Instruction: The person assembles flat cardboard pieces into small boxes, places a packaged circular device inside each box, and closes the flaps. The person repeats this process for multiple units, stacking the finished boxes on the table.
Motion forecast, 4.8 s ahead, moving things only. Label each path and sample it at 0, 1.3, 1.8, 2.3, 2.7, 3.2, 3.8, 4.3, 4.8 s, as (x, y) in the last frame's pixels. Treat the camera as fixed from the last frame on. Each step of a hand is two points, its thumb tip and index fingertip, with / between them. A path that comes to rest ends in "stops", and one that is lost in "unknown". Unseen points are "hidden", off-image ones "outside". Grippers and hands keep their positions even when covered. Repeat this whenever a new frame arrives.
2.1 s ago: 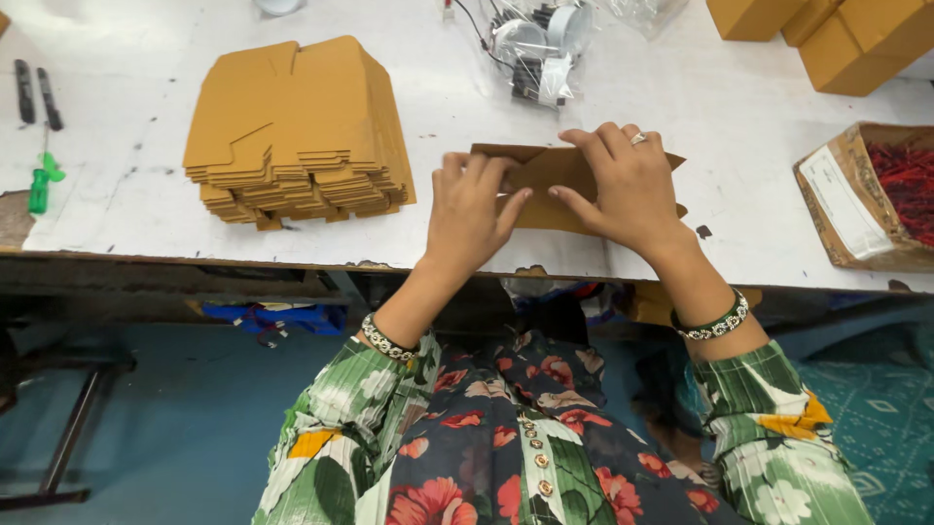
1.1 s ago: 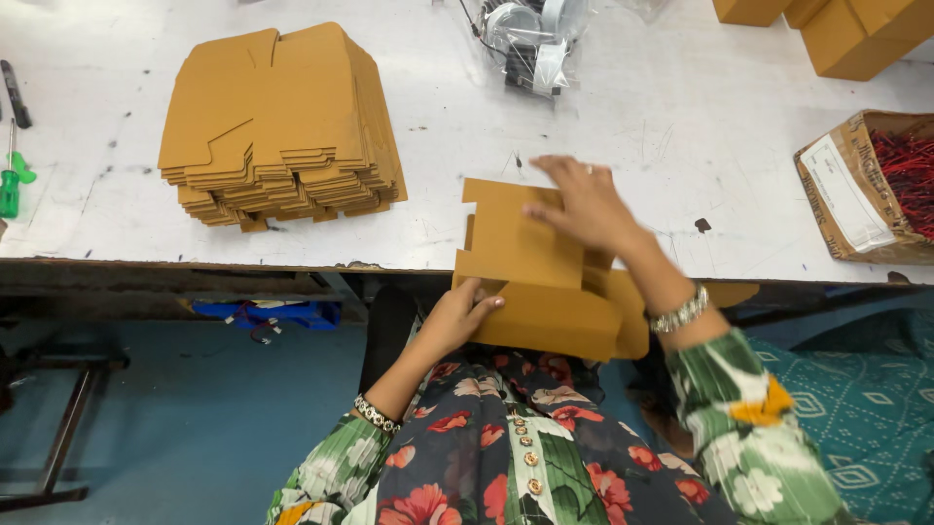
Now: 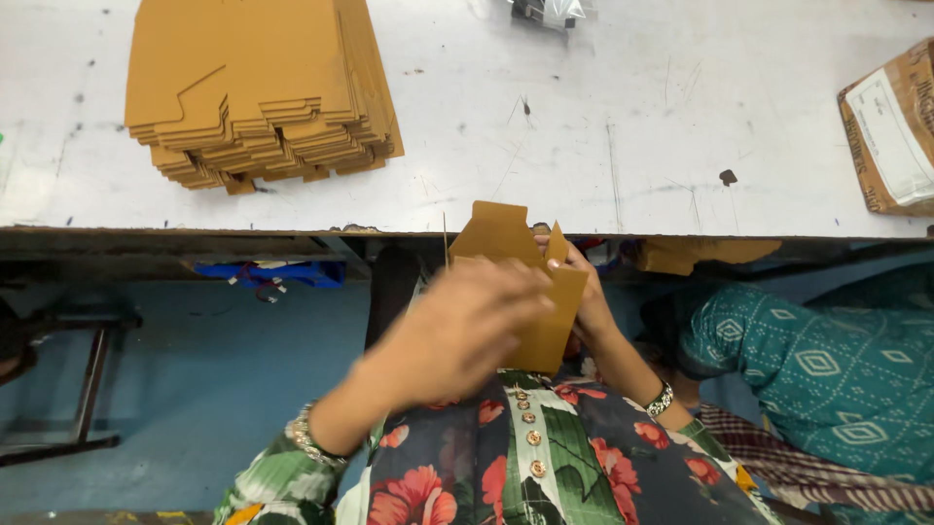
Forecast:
brown cardboard folding box: (514, 292) (503, 314) (507, 331) (507, 330) (505, 331) (502, 330) (501, 319) (433, 310) (562, 224)
left hand: (502, 335)/(529, 285) (444, 257)/(458, 241) (482, 319)/(485, 289) (476, 328)/(490, 318) (491, 339)/(490, 281) (489, 335)/(487, 281) (475, 318)/(472, 273) (378, 311)/(382, 283) (456, 273)/(457, 239)
right hand: (553, 260)/(533, 241) (575, 268)/(534, 255) (522, 316)/(523, 278) (547, 333)/(525, 316) (517, 331)/(511, 274) (512, 326)/(501, 276) (551, 295)/(540, 253) (528, 301)/(506, 274) (597, 228)/(589, 200)

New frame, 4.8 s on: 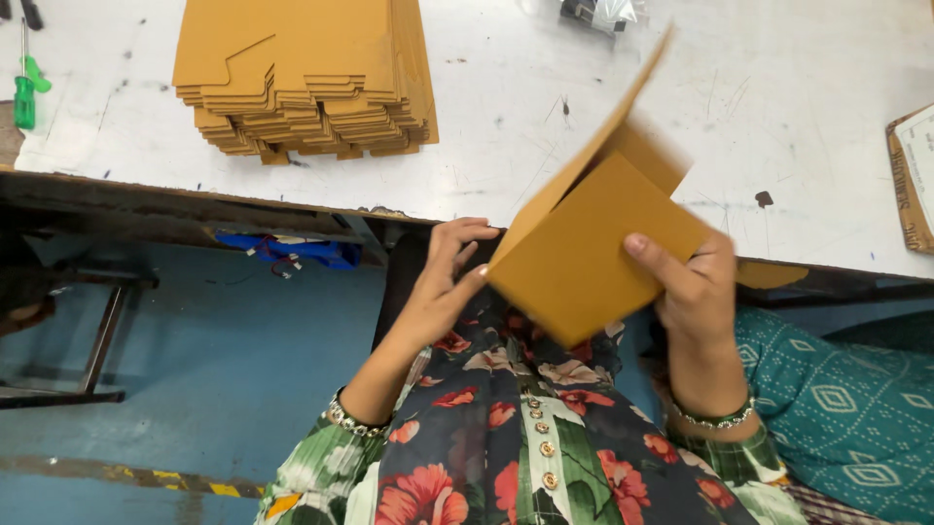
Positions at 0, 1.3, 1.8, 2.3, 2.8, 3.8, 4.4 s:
brown cardboard folding box: (598, 233) (640, 84) (647, 113) stops
brown cardboard folding box: (285, 35) (267, 10) (409, 101) (513, 230) (520, 277) (532, 276) (570, 306)
left hand: (482, 271)/(486, 237) (195, 43)/(129, 13) (347, 111)/(378, 84) (500, 238)/(502, 192) (517, 303)/(523, 285) (443, 210)/(438, 160) (544, 285)/(537, 244)
right hand: (635, 242)/(628, 212) (645, 132)/(699, 79) (586, 197)/(668, 132) (563, 247)/(565, 225) (606, 303)/(542, 240) (560, 303)/(594, 227) (615, 295)/(614, 244)

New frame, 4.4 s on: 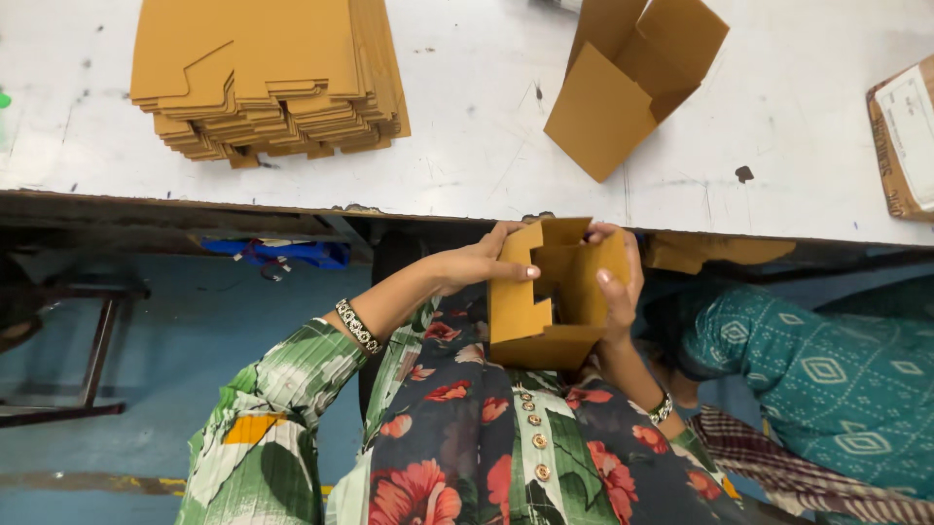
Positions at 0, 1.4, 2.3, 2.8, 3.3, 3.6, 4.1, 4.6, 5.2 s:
brown cardboard folding box: (555, 295) (564, 286) (504, 299) (509, 308) (503, 311) (501, 321) (507, 327) (513, 324) (499, 314)
left hand: (531, 274)/(525, 233) (515, 274)/(525, 223) (484, 344)/(490, 304) (490, 350)/(496, 311) (480, 236)/(508, 253) (500, 313)/(503, 271) (511, 323)/(497, 285) (503, 312)/(509, 280) (465, 272)/(484, 272)
right hand: (602, 280)/(600, 228) (621, 265)/(590, 212) (626, 258)/(610, 224) (543, 360)/(535, 307) (559, 345)/(553, 294) (531, 309)/(528, 264) (524, 326)/(531, 279) (549, 328)/(540, 292) (573, 265)/(528, 252)

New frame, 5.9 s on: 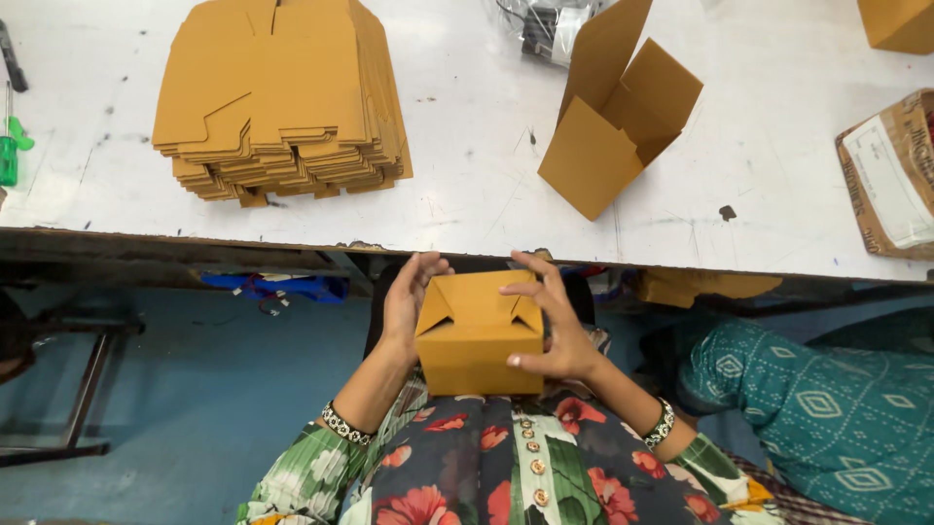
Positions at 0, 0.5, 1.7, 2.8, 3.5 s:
brown cardboard folding box: (480, 330) (498, 258) (706, 9) outside outside
left hand: (411, 256)/(434, 256) (404, 252)/(425, 189) (472, 233)/(468, 223) (408, 156)/(399, 150) (217, 80)/(152, 67)
right hand: (516, 359)/(507, 289) (576, 207)/(544, 205) (631, 89)/(639, 78) (582, 199)/(580, 201) (584, 193)/(584, 195)

